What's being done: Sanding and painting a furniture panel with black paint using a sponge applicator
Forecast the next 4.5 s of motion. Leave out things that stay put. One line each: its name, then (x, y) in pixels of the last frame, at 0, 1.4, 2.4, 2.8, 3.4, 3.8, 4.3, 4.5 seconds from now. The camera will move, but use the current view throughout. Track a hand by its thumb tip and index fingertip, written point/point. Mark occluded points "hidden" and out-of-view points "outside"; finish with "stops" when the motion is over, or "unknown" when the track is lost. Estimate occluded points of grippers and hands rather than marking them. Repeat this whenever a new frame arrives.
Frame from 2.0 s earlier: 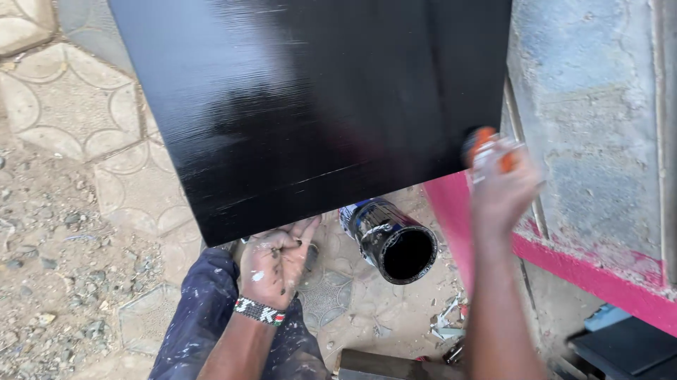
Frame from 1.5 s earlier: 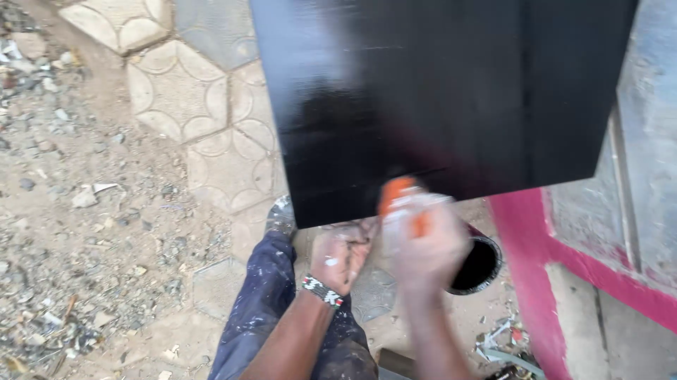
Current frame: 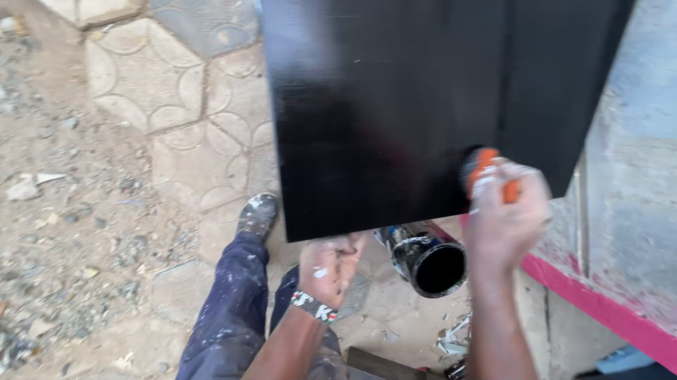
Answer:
orange cloth-wrapped sponge applicator: (483, 171) (410, 297) (396, 247) (396, 249) (427, 267) stops
left hand: (354, 254)/(331, 251) (360, 269)/(362, 259) (395, 268)/(394, 264) (392, 267)/(391, 263) (400, 265)/(398, 252) (396, 264)/(397, 252) (397, 265)/(398, 252) (400, 270)/(399, 255)
right hand: (496, 180)/(497, 169) (420, 299)/(416, 288) (403, 234)/(407, 231) (401, 235)/(405, 232) (429, 259)/(428, 259) (433, 259)/(433, 261) (433, 260)/(432, 263) (434, 262)/(431, 267)

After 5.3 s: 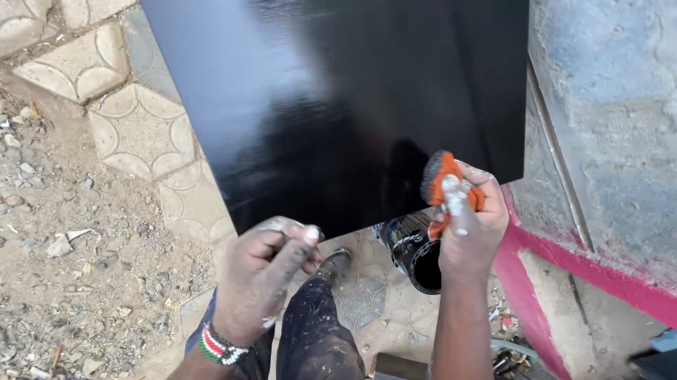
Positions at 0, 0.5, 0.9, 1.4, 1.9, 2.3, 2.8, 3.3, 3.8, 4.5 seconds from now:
orange cloth-wrapped sponge applicator: (444, 182) (267, 209) (534, 147) (323, 192) (472, 163) (472, 162) (303, 192) (461, 140) (304, 232) (536, 161)
left hand: (317, 233)/(320, 258) (218, 168)/(225, 187) (234, 124)/(232, 141) (174, 115)/(184, 140) (235, 143)/(241, 174) (226, 124)/(227, 147) (196, 130)/(204, 155) (194, 108)/(199, 135) (276, 141)/(273, 157) (480, 257)/(475, 261)
right hand: (446, 180)/(450, 170) (285, 214)/(289, 219) (548, 147)/(547, 142) (332, 202)/(330, 207) (488, 164)/(483, 164) (487, 155)/(486, 165) (304, 203)/(311, 202) (476, 138)/(470, 141) (313, 232)/(319, 218) (546, 151)/(549, 149)

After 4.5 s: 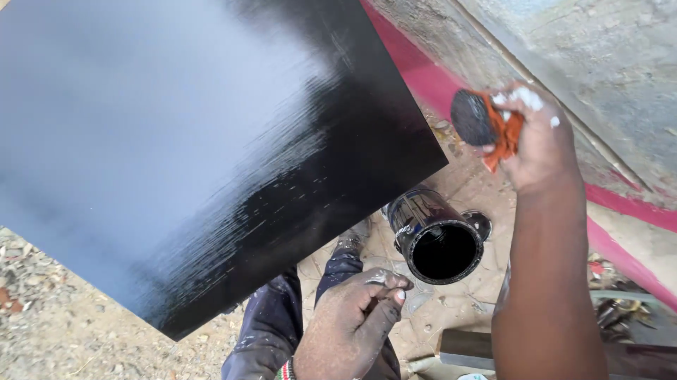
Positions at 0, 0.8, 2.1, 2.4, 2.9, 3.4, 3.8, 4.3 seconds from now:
orange cloth-wrapped sponge applicator: (488, 123) (435, 254) (424, 237) (427, 236) (432, 255) (434, 260) (430, 256) (445, 259)
left hand: (399, 294)/(407, 291) (402, 262)/(394, 267) (400, 259)/(393, 251) (401, 258)/(395, 252) (402, 253)/(406, 246) (399, 255)/(407, 247) (400, 252)/(409, 249) (401, 261)/(407, 267)
right hand: (498, 105)/(498, 102) (434, 254)/(439, 247) (421, 222)/(428, 218) (432, 230)/(432, 233) (435, 247)/(436, 249) (437, 249)/(436, 253) (436, 246)/(435, 254) (451, 245)/(443, 258)

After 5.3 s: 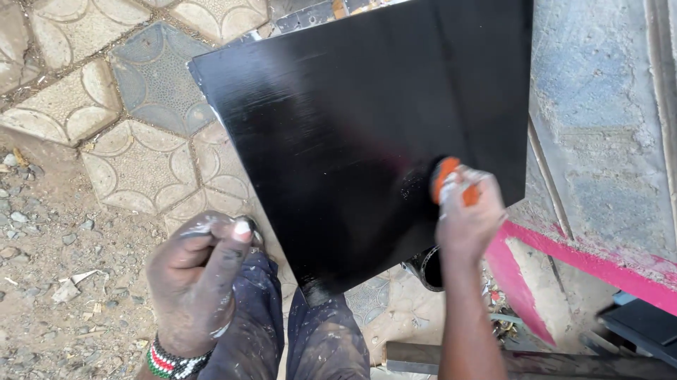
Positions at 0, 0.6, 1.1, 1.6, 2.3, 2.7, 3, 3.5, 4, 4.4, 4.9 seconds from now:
orange cloth-wrapped sponge applicator: (449, 180) (560, 137) (252, 264) (548, 134) (300, 211) (558, 107) (435, 149) (261, 313) (426, 288) (420, 260) (395, 257)
left hand: (249, 226)/(252, 242) (299, 203)/(301, 224) (263, 217)/(264, 242) (300, 201)/(297, 223) (300, 191)/(303, 223) (297, 175)/(296, 197) (259, 172)/(260, 195) (273, 256)/(280, 287) (442, 300)/(426, 317) (428, 302)/(419, 293) (414, 294)/(404, 282)
right hand: (446, 184)/(445, 184) (560, 138)/(570, 134) (253, 278)/(253, 276) (558, 127)/(559, 137) (309, 227)/(321, 254) (563, 114)/(572, 100) (449, 151)/(446, 152) (266, 306)/(263, 309) (434, 294)/(435, 280) (415, 257)/(419, 252) (396, 244)/(399, 241)

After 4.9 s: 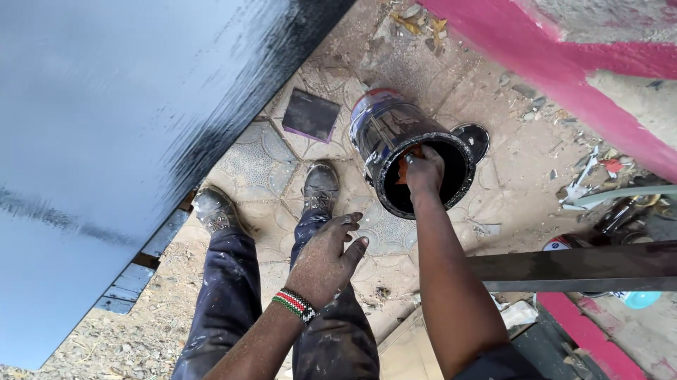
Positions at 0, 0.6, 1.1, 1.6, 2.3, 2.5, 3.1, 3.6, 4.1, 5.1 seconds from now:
orange cloth-wrapped sponge applicator: (408, 166) (423, 181) (422, 187) (413, 164) outside outside outside outside outside outside
left hand: (366, 239)/(361, 219) (362, 225)/(361, 206) (390, 215)/(389, 196) unknown
right hand: (403, 149)/(411, 141) (428, 168)/(427, 175) (427, 170)/(424, 179) (443, 135)/(401, 130) outside outside outside outside/(24, 41) outside outside

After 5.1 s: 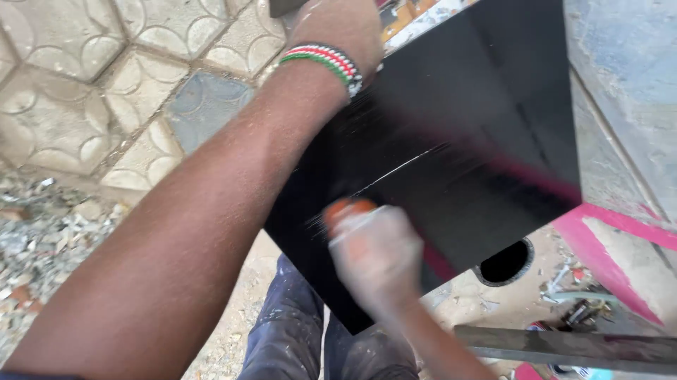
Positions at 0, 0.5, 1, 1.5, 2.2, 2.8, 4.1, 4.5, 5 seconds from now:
orange cloth-wrapped sponge applicator: (347, 216) (342, 199) (606, 46) (356, 163) (213, 287) (505, 292) (479, 257) (473, 257) (481, 260)
left hand: (370, 58)/(367, 49) (353, 54)/(356, 50) (348, 72)/(339, 48) (348, 52)/(337, 38) (341, 45)/(339, 34) (517, 286)/(497, 294) (466, 286)/(457, 273) (460, 276)/(464, 257) (446, 283)/(458, 266)
right hand: (341, 198)/(344, 197) (345, 208)/(341, 200) (621, 44)/(633, 29) (353, 179)/(369, 186) (194, 276)/(225, 289) (507, 300)/(516, 282) (487, 251)/(487, 256) (478, 255)/(473, 255) (485, 256)/(480, 258)

